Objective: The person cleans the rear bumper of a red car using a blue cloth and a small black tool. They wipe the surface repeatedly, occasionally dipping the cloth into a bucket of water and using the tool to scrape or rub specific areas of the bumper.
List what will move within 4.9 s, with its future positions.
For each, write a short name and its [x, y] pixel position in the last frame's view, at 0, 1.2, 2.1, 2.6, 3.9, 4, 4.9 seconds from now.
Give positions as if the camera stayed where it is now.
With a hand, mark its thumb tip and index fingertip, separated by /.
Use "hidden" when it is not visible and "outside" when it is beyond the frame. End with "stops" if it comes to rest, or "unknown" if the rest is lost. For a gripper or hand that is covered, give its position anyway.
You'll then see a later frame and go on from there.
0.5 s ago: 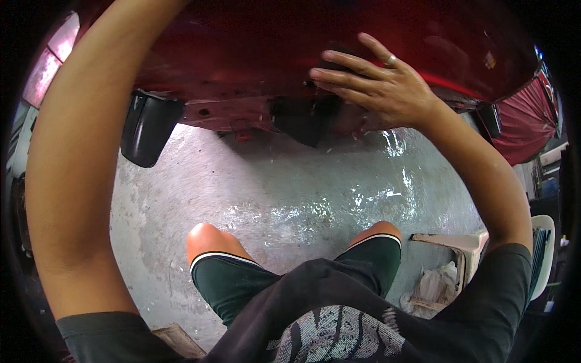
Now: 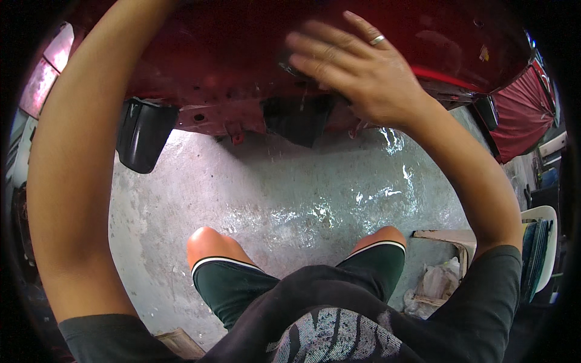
small black sanding block: [300, 62] [406, 79] [378, 76] [339, 71] [276, 63] [230, 69] [246, 64]
right hand: [331, 85]/[298, 58] [384, 81]/[400, 59] [345, 79]/[363, 58] [309, 74]/[328, 51] [251, 75]/[268, 44] [218, 79]/[222, 52] [240, 74]/[265, 48]

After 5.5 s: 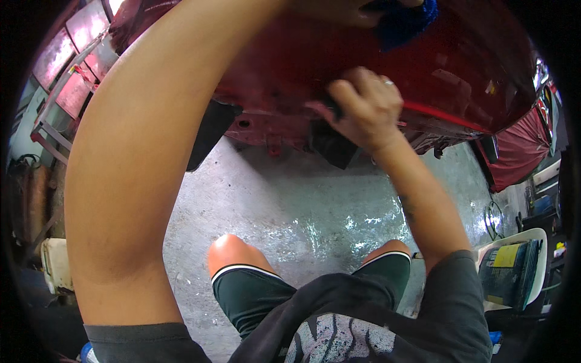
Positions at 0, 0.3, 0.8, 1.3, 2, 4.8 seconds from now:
blue cloth: [405, 23] [403, 25] [405, 28] [402, 34] [378, 18] [372, 17]
small black sanding block: [334, 104] [374, 113] [337, 94] [317, 97] [436, 116] [420, 118]
left hand: [376, 4]/outside [373, 3]/outside [373, 4]/outside [371, 4]/outside outside outside
right hand: [324, 103]/[345, 94] [349, 109]/[373, 100] [323, 97]/[347, 83] [313, 97]/[332, 84] [416, 117]/[434, 97] [404, 118]/[419, 104]

